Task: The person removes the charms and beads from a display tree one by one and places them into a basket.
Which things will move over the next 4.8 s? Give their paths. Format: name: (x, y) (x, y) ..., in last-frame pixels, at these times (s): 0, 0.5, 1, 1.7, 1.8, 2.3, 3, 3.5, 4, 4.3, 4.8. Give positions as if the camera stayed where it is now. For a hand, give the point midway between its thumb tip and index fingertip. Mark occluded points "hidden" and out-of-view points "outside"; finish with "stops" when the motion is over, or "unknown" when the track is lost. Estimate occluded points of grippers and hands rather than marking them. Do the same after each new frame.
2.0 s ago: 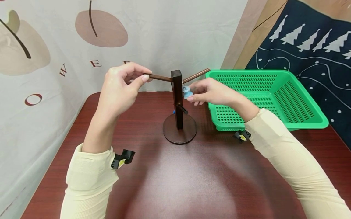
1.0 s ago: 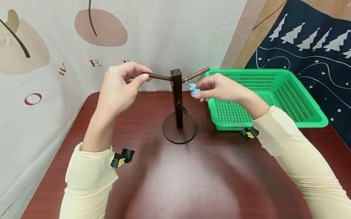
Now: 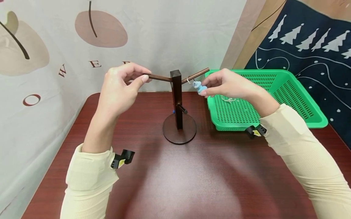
light blue figurine keychain: (200, 88) (204, 86) (210, 80) (221, 73) (223, 72) (230, 72) (241, 87) (249, 106) (257, 114) (258, 117) (250, 119)
right hand: (197, 92) (201, 90) (208, 84) (219, 77) (221, 76) (228, 77) (240, 91) (247, 108) (254, 115) (255, 117) (255, 105)

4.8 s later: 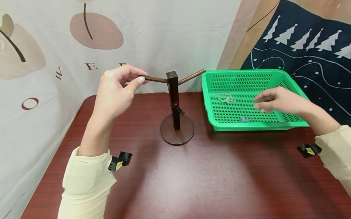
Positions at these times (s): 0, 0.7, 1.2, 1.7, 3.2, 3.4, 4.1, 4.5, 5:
dark wooden display tree: (175, 104) (175, 104) (175, 104) (175, 105) (176, 103) (176, 103) (178, 105) (182, 107) (180, 107)
small blue charm on a chain and ring: (171, 113) (171, 113) (171, 113) (171, 113) hidden hidden hidden (188, 116) (187, 119)
left hand: (139, 77) (139, 77) (140, 77) (140, 77) (179, 113) (180, 112) (171, 114) (164, 112) (156, 105)
right hand: (250, 105) (227, 93) (207, 84) (196, 74) (197, 75) (197, 75) (203, 82) (203, 90) (202, 100)

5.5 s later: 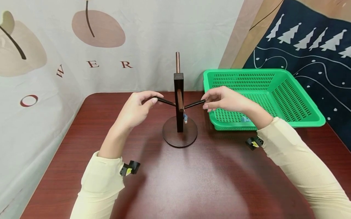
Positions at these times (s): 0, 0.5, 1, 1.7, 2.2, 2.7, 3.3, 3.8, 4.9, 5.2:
small blue charm on a chain and ring: (185, 118) (185, 119) (185, 119) (187, 120) (190, 120) (195, 117) (203, 113) (208, 110) (228, 102) (238, 104)
right hand: (199, 104) (189, 112) (181, 115) (180, 118) (182, 116) (189, 113) (196, 109) (202, 107) (222, 100) (232, 101)

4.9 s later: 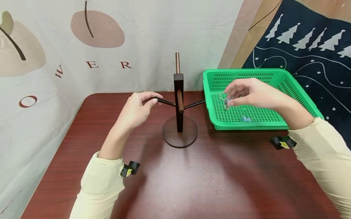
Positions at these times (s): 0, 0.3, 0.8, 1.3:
small blue charm on a chain and ring: (228, 103) (238, 105) (252, 109) (262, 113)
right hand: (222, 100) (231, 102) (246, 106) (254, 110)

